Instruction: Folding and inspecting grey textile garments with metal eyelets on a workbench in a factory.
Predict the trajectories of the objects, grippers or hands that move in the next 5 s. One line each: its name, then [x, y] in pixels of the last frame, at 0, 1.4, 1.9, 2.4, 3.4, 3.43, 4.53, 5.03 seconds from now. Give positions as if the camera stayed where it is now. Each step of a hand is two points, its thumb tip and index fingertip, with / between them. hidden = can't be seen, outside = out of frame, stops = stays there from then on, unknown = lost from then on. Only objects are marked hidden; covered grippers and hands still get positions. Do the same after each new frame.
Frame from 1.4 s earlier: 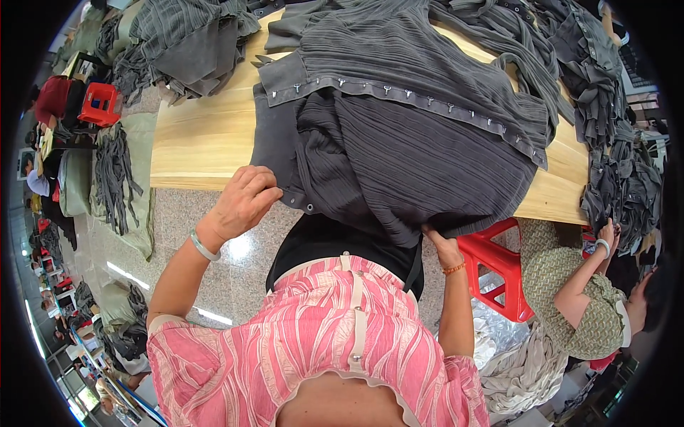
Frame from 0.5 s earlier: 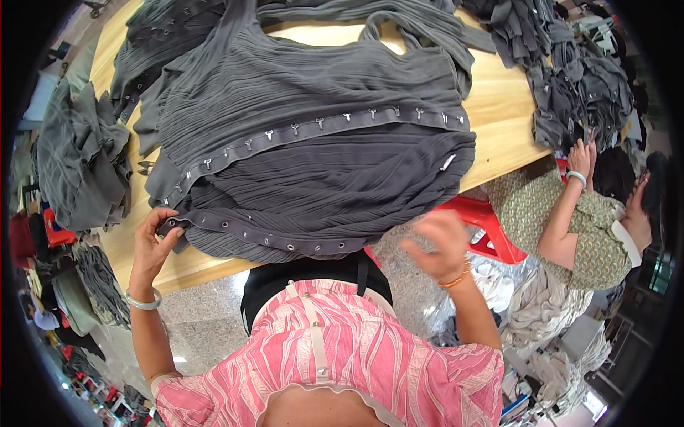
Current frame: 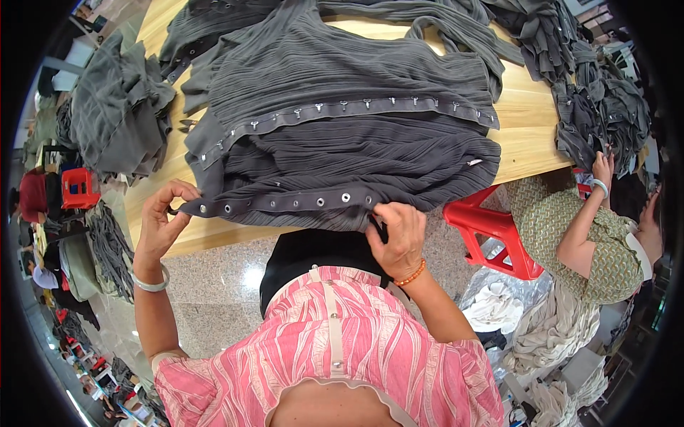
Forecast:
grey ribbed cardigan with hooks and eyelets: [337, 126] [344, 117] [355, 116] [341, 119] [339, 108] [341, 108] [339, 116] [337, 117]
left hand: [191, 210]/[189, 202] [184, 192]/[179, 192] [207, 154]/[203, 138] [327, 202]/[332, 186] [305, 142]/[314, 149] [306, 143]/[314, 150] [330, 218]/[338, 195] [309, 231]/[312, 210]
right hand: [371, 224]/[379, 205] [415, 212]/[408, 202] [485, 91]/[489, 81] [416, 190]/[418, 162] [429, 168]/[434, 158] [431, 175]/[436, 160] [313, 274]/[317, 265] [459, 169]/[469, 161]

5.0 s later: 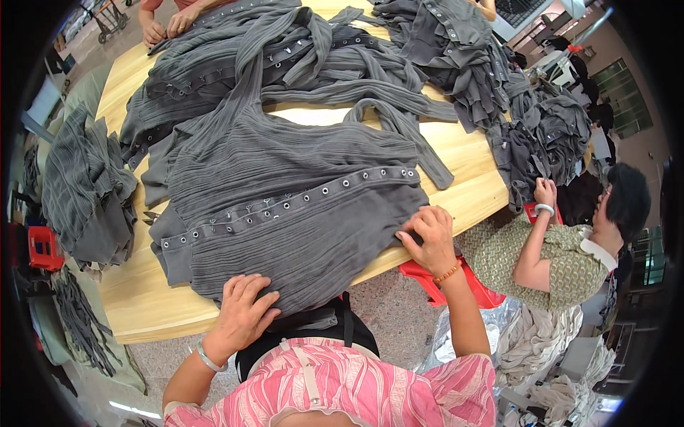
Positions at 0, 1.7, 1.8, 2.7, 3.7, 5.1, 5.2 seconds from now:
grey ribbed cardigan with hooks and eyelets: [286, 208] [300, 209] [300, 209] [301, 210] [308, 214] [264, 204] [253, 205]
left hand: [276, 313]/[276, 295] [169, 257]/[166, 251] [169, 257]/[166, 252] [169, 256]/[164, 252] [169, 255]/[166, 250] [187, 267]/[181, 261] [186, 271]/[181, 264]
right hand: [403, 236]/[411, 227] [433, 159]/[435, 155] [435, 158]/[437, 154] [415, 166]/[416, 165] [435, 200]/[440, 186] [200, 256]/[188, 239] [186, 268]/[175, 253]

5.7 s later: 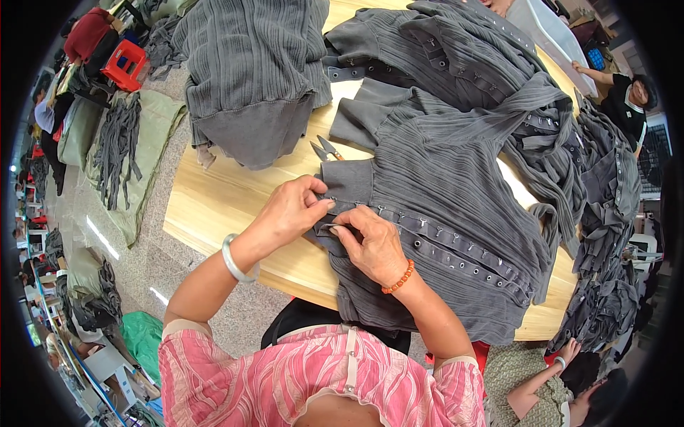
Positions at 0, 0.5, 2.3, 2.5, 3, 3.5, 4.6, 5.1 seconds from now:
grey ribbed cardigan with hooks and eyelets: [438, 224] [442, 228] [437, 224] [438, 224] [438, 228] [437, 228] [442, 241] [453, 235]
left hand: [326, 204]/[321, 193] [325, 208]/[326, 195] [314, 193]/[312, 188] [318, 184]/[316, 175] [330, 197]/[328, 194] [328, 204]/[328, 203] [314, 198]/[316, 195] [354, 214]/[364, 192]

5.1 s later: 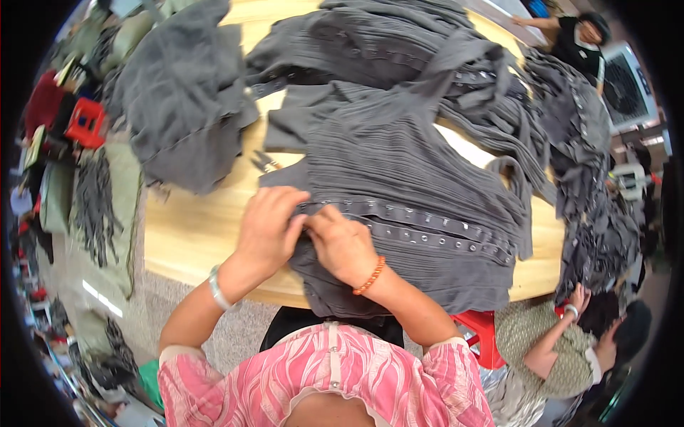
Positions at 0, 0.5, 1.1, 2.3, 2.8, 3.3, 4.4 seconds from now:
grey ribbed cardigan with hooks and eyelets: [401, 213] [405, 219] [403, 218] [385, 216] [388, 216] [398, 220] [389, 215]
left hand: [297, 217]/[299, 194] [280, 218]/[282, 214] [280, 218]/[280, 215] [291, 213]/[294, 199] [290, 217]/[291, 212] [285, 214]/[284, 215] [290, 208]/[289, 202]
right hand: [311, 231]/[308, 224] [295, 232]/[301, 226] [294, 227]/[300, 221] [314, 232]/[312, 226] [308, 225]/[309, 220] [298, 228]/[300, 222] [329, 233]/[327, 225]

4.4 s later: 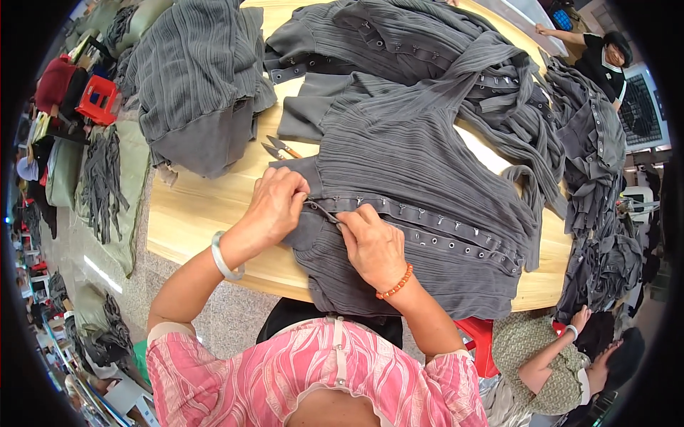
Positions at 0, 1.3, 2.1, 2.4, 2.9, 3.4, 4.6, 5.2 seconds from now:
grey ribbed cardigan with hooks and eyelets: [406, 213] [399, 183] [404, 171] [402, 176] [411, 201] [422, 208] [400, 214] [411, 215]
left hand: [304, 197]/[304, 190] [359, 197]/[353, 189] [361, 193]/[357, 189] [356, 201]/[356, 194] [329, 188]/[328, 185] [347, 204]/[347, 194] [344, 199]/[342, 191] [346, 203]/[346, 198]
right hand: [342, 226]/[342, 218] [363, 204]/[365, 198] [357, 194]/[361, 191] [362, 208]/[366, 201] [359, 214]/[362, 209] [370, 206]/[376, 199] [479, 165]/[482, 160] [354, 221]/[361, 214]

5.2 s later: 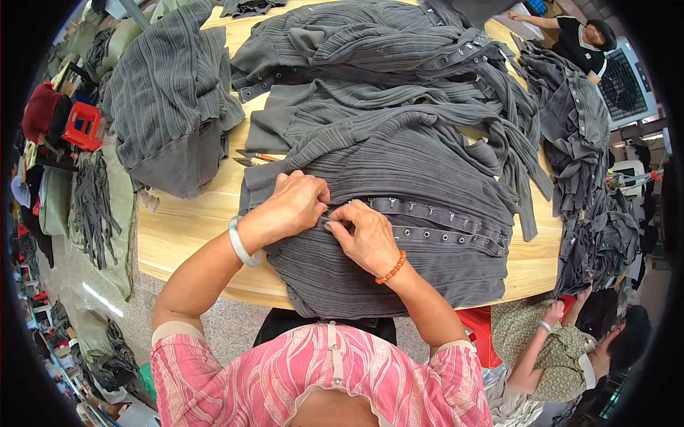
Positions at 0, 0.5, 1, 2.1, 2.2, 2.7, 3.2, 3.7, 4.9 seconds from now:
grey ribbed cardigan with hooks and eyelets: [387, 213] [388, 214] [389, 214] [390, 218] [390, 219] [392, 223] [394, 223] [394, 226] [401, 227]
left hand: [322, 208]/[321, 203] [322, 208]/[319, 208] [345, 208]/[346, 200] [356, 213]/[356, 210] [355, 214]/[355, 210] [362, 219]/[363, 210] [375, 225]/[376, 219] [375, 219]/[374, 219] [400, 226]/[398, 221]
right hand: [331, 225]/[337, 218] [331, 217]/[340, 216] [351, 232]/[355, 225] [367, 227]/[372, 222] [366, 226]/[371, 222] [383, 244]/[385, 238] [383, 232]/[389, 229] [376, 230]/[387, 230] [419, 254]/[421, 249]

